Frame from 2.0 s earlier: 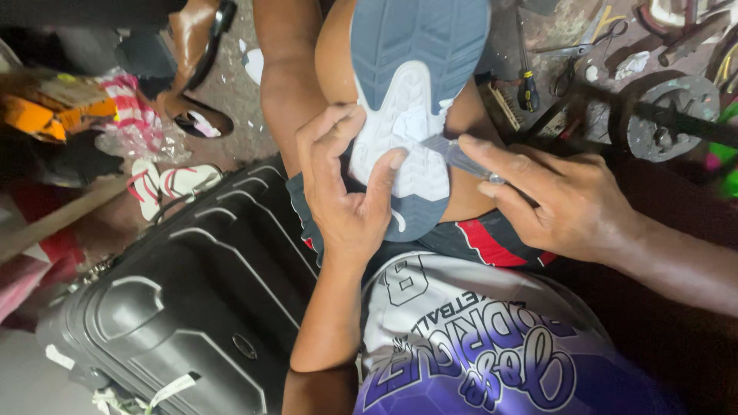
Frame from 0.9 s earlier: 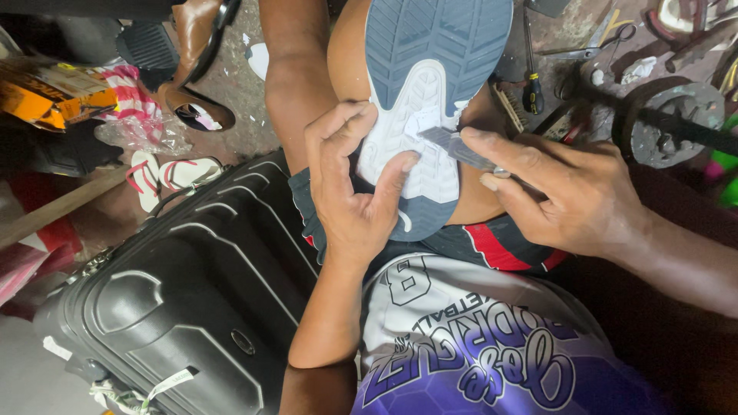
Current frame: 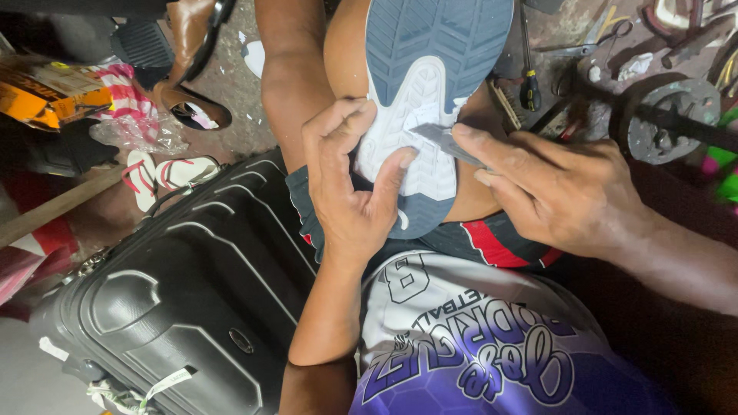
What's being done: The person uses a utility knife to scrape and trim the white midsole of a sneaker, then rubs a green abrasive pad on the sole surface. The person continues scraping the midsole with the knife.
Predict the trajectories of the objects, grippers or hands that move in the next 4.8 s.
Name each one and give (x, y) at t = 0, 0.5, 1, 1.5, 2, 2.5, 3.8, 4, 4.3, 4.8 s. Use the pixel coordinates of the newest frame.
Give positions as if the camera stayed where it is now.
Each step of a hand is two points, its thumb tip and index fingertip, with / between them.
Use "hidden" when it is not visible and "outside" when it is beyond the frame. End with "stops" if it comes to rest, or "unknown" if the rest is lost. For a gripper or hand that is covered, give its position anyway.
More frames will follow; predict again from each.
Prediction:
metal utility knife: (461, 148) (461, 146) (462, 148) (463, 152) (465, 155) (469, 158) (471, 160) (465, 154) stops

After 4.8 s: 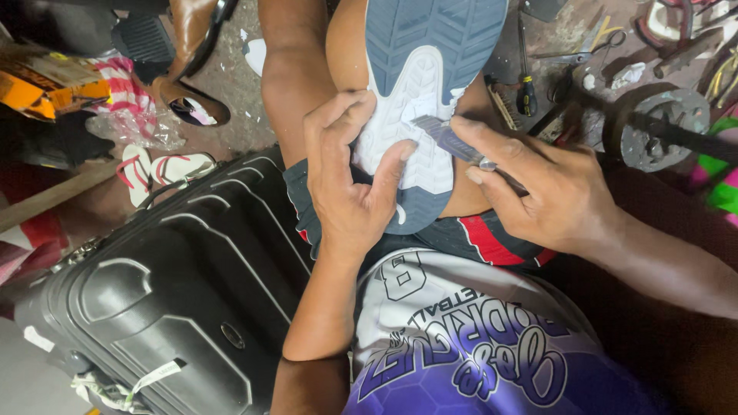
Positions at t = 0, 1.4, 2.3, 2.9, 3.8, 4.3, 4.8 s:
white and blue-gray sneaker sole: (417, 103) (346, 83) (316, 109) (309, 115) (304, 157) (352, 174) (366, 162)
metal utility knife: (464, 146) (494, 86) (427, 95) (411, 92) (417, 116) (454, 153) (435, 166)
left hand: (410, 144)/(363, 109) (364, 156)/(329, 137) (209, 184)/(210, 180) (304, 143)/(217, 75) (224, 131)/(266, 100) (285, 120)/(318, 123) (290, 111)/(317, 72)
right hand: (481, 171)/(466, 124) (419, 166)/(462, 113) (386, 179)/(407, 119) (384, 170)/(408, 123) (425, 158)/(423, 144) (488, 164)/(456, 134) (447, 187)/(445, 148)

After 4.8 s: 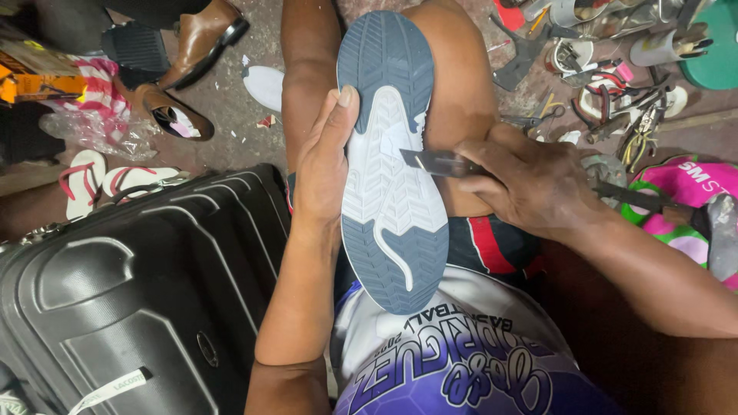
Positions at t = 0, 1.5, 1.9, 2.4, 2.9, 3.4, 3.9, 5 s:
white and blue-gray sneaker sole: (390, 156) (401, 150) (401, 150) (402, 153) (403, 146) (386, 128) (384, 122) (389, 114)
metal utility knife: (452, 165) (442, 149) (449, 147) (464, 148) (467, 146) (457, 138) (452, 129) (452, 128)
left hand: (339, 92)/(357, 74) (361, 96)/(382, 83) (359, 95)/(383, 78) (360, 93)/(385, 76) (374, 95)/(391, 93) (376, 76)/(391, 74) (376, 76)/(395, 64) (387, 74)/(401, 57)
right hand: (459, 185)/(463, 149) (449, 178)/(470, 154) (457, 172)/(476, 153) (467, 174)/(486, 153) (479, 170)/(490, 142) (474, 159)/(473, 127) (472, 149)/(469, 118) (468, 150)/(468, 113)

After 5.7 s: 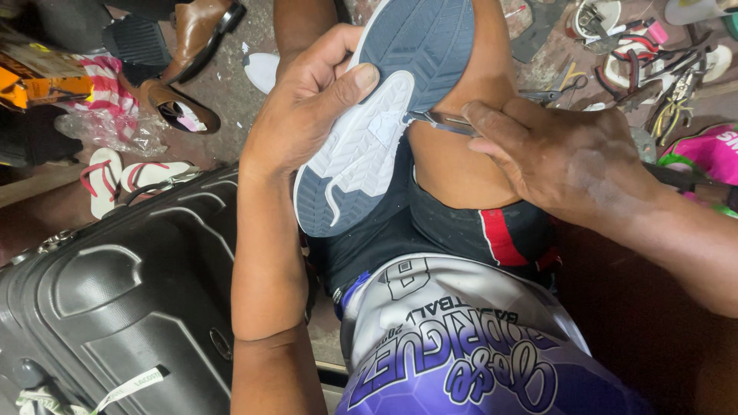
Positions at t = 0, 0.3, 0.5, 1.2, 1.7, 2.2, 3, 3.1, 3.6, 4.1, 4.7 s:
white and blue-gray sneaker sole: (378, 119) (381, 122) (383, 123) (386, 124) (387, 125) (391, 128) (394, 127) (395, 125) (395, 122) (396, 128) (399, 121)
metal utility knife: (452, 124) (456, 128) (458, 129) (453, 147) (457, 136) (462, 134) (465, 130) (467, 128) (470, 123) (471, 133) (476, 118)
left hand: (370, 75)/(387, 54) (376, 80)/(392, 58) (377, 77)/(396, 51) (373, 72)/(393, 62) (370, 62)/(392, 62) (372, 66)/(394, 62) (377, 67)/(401, 56) (377, 67)/(401, 56) (377, 66)/(399, 54) (375, 72)/(397, 63) (377, 70)/(402, 63)
right hand: (479, 150)/(479, 112) (481, 155)/(481, 116) (486, 155)/(484, 116) (468, 178)/(453, 129) (479, 165)/(464, 123) (472, 170)/(459, 120) (485, 159)/(470, 117) (486, 158)/(470, 112) (486, 152)/(473, 110) (488, 164)/(470, 116) (491, 147)/(482, 101)

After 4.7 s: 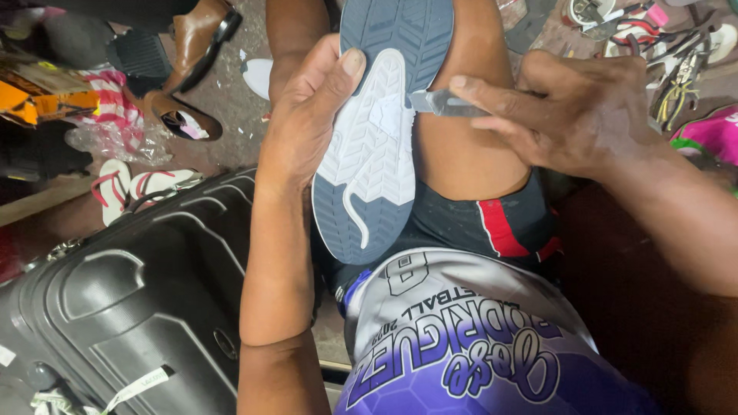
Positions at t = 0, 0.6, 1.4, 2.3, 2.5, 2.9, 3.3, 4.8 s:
white and blue-gray sneaker sole: (377, 113) (347, 121) (282, 96) (321, 67) (324, 63) (342, 41) (303, 63) (269, 37)
metal utility knife: (454, 105) (492, 93) (374, 53) (381, 52) (382, 33) (410, 26) (520, 14) (425, 55)
left hand: (350, 63)/(375, 56) (293, 62)/(330, 31) (214, 82)/(225, 25) (296, 76)/(333, 14) (301, 72)/(346, 8) (348, 51)/outside (257, 39)/(332, 6) (221, 30)/(242, 28)
right hand: (473, 134)/(457, 87) (488, 132)/(489, 83) (347, 125)/(373, 99) (340, 121)/(356, 85) (330, 93)/(348, 52) (347, 76)/(370, 15) (510, 59)/(501, 4) (419, 45)/(424, 40)

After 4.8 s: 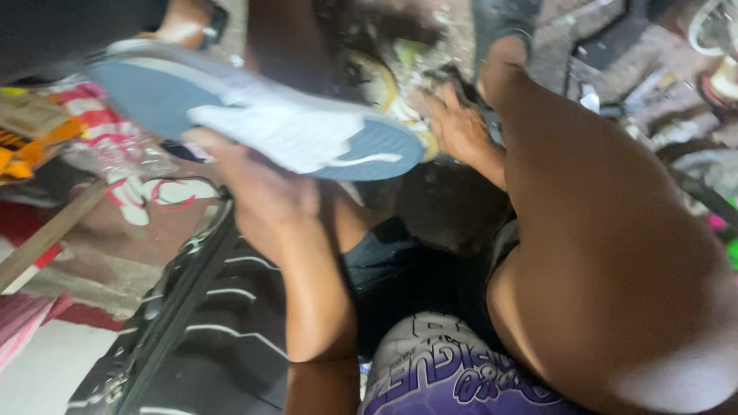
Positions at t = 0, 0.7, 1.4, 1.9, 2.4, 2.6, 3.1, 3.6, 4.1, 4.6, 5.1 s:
white and blue-gray sneaker sole: (259, 115) (287, 121) (304, 315) (390, 319) (414, 351) (415, 347) (426, 336) (425, 332) (426, 330) (425, 363) (415, 342)
lime green pad: (408, 58) (481, 161) (652, 404) (460, 407) (454, 378) (454, 368) (459, 401) (450, 366) (448, 352) (450, 388) (435, 359)
left hand: (198, 144)/(219, 101) (241, 141)/(258, 104) (245, 335)/(245, 282) (342, 336)/(348, 276) (374, 360)/(385, 308) (377, 358)/(385, 301) (390, 346)/(401, 288) (391, 341)/(402, 285) (423, 349)/(403, 298) (440, 378)/(410, 333) (417, 351)/(386, 306)
right hand: (465, 83)/(472, 72) (485, 75)/(496, 62) (725, 407)/(714, 367) (490, 394)/(479, 374) (478, 359)/(464, 345) (475, 347)/(462, 333) (468, 378)/(456, 356) (465, 346)/(460, 327) (461, 321)/(468, 306) (451, 371)/(451, 335) (447, 360)/(432, 336)

